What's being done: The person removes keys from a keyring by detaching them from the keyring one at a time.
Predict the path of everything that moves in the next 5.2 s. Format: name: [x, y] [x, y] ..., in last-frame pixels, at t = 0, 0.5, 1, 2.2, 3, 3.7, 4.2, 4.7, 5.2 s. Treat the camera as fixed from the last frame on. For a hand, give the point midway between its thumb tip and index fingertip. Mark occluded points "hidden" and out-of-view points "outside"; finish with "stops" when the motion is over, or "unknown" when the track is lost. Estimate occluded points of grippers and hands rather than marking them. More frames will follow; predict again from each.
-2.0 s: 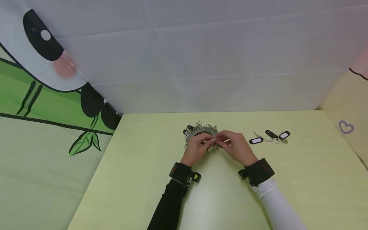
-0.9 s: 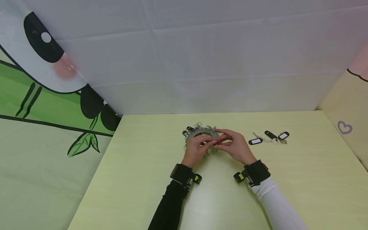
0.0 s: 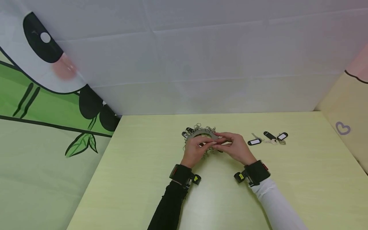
grey metal key organizer ring with small loops: [202, 139] [202, 140] [201, 140] [200, 144] [202, 143] [204, 144] [201, 145] [202, 138] [213, 138]
left hand: [210, 142] [210, 143] [210, 143] [209, 148] [211, 151] [198, 155] [206, 150] [204, 137] [206, 134]
right hand: [209, 140] [209, 140] [210, 140] [284, 143] [289, 144] [254, 135] [220, 154] [215, 153] [199, 159]

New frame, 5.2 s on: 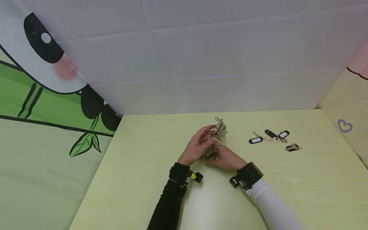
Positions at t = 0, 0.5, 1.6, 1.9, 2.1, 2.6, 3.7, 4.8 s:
grey metal key organizer ring with small loops: [215, 136] [210, 138] [204, 137] [202, 137] [200, 138] [204, 140] stops
silver key with black and white tag: hidden [208, 167] [213, 160] [221, 158] [223, 152] [224, 146] [221, 144] [218, 147]
left hand: [209, 132] [209, 133] [207, 133] [207, 134] [210, 136] [214, 146] [215, 146] [212, 143]
right hand: [201, 157] [209, 160] [204, 162] [210, 155] [212, 149] [214, 143] stops

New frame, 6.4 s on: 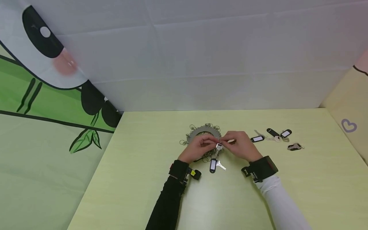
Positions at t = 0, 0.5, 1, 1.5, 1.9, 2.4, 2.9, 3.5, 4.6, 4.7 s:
silver key with black and white tag: [219, 148] [221, 143] [221, 144] [217, 141] stops
left hand: [212, 144] [214, 144] [213, 143] [213, 142] [212, 141] [212, 140] [211, 143] [211, 139] [212, 136] [212, 136]
right hand: [214, 142] [213, 140] [215, 141] [213, 142] [212, 142] [213, 139] [214, 139] [213, 137] [214, 134] [214, 134]

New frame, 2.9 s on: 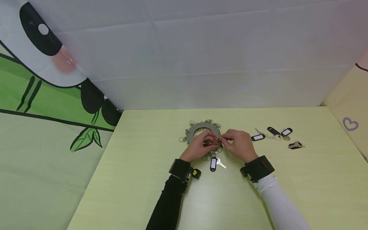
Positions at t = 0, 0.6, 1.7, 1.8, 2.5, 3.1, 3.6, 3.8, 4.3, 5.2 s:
left hand: [212, 142] [212, 138] stops

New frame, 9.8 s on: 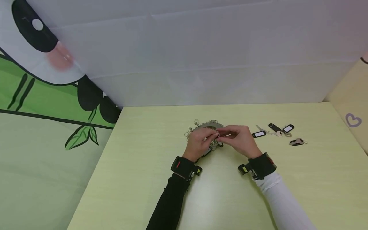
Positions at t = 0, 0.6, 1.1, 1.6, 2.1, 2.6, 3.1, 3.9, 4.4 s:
grey metal key organizer ring with small loops: [206, 134] [206, 134] [206, 138] [204, 142] [204, 142] [204, 142] [205, 142] [209, 143] [208, 140]
silver key with black and white tag: [220, 141] [218, 140] [243, 132] [266, 149] [268, 152] [271, 155] stops
left hand: [212, 135] [212, 135] [211, 139] [210, 143] [210, 143] [209, 143] [212, 150] [208, 150] [207, 143]
right hand: [212, 136] [213, 136] [240, 127] [261, 142] [262, 146] [262, 148] [259, 141] [221, 137] [212, 144]

